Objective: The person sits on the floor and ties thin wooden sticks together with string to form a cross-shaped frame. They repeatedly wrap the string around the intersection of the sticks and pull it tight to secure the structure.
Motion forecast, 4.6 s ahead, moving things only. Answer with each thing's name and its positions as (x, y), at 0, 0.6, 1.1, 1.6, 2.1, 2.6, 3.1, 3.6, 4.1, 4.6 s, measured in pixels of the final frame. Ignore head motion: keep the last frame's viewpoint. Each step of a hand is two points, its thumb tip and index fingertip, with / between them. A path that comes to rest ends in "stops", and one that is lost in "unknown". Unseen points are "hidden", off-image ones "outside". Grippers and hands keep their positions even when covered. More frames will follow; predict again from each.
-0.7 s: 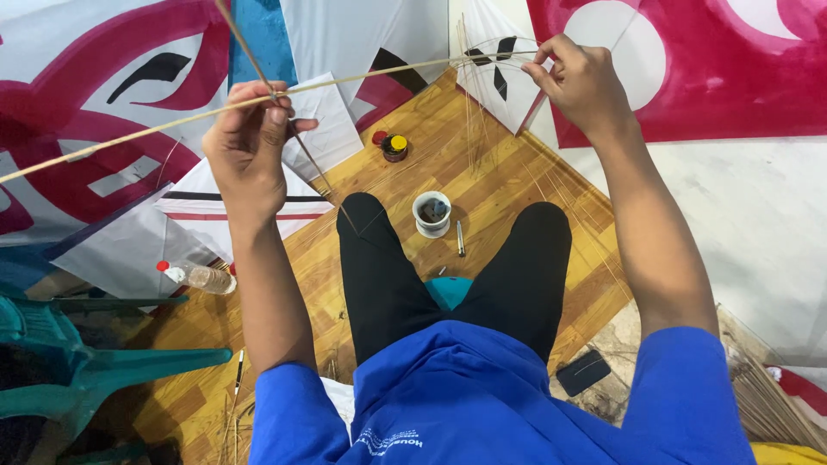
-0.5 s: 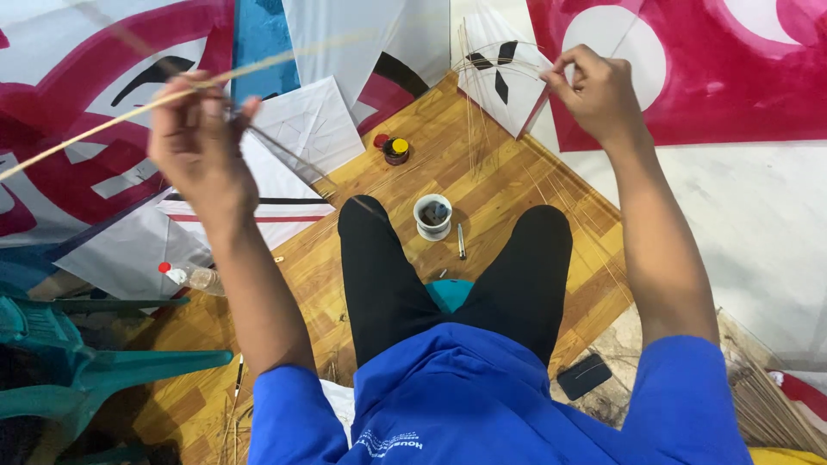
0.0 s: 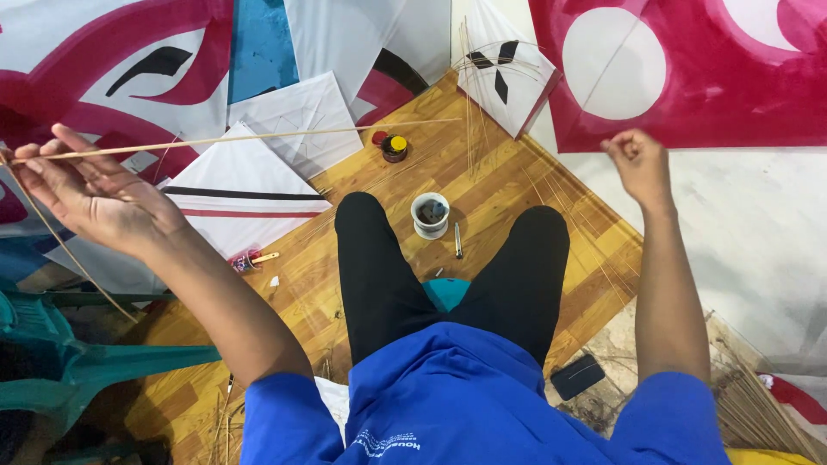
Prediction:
cross-shaped wooden stick frame: (110, 151) (148, 185) (226, 219) (304, 244) (303, 288) (309, 283) (316, 286) (317, 273) (306, 285) (294, 279)
left hand: (42, 176)/(10, 160) (95, 202)/(70, 185) (179, 222)/(177, 215) (327, 223)/(329, 221) (427, 258)/(432, 250) (431, 255)/(434, 246) (434, 256)/(438, 250) (435, 256)/(436, 253) stops
right hand: (604, 143)/(611, 149) (485, 167)/(470, 160) (468, 211)/(462, 210) (441, 230)/(436, 228) (426, 254)/(420, 255) (436, 249)/(432, 246) (435, 254)/(437, 256) (439, 255)/(438, 259) stops

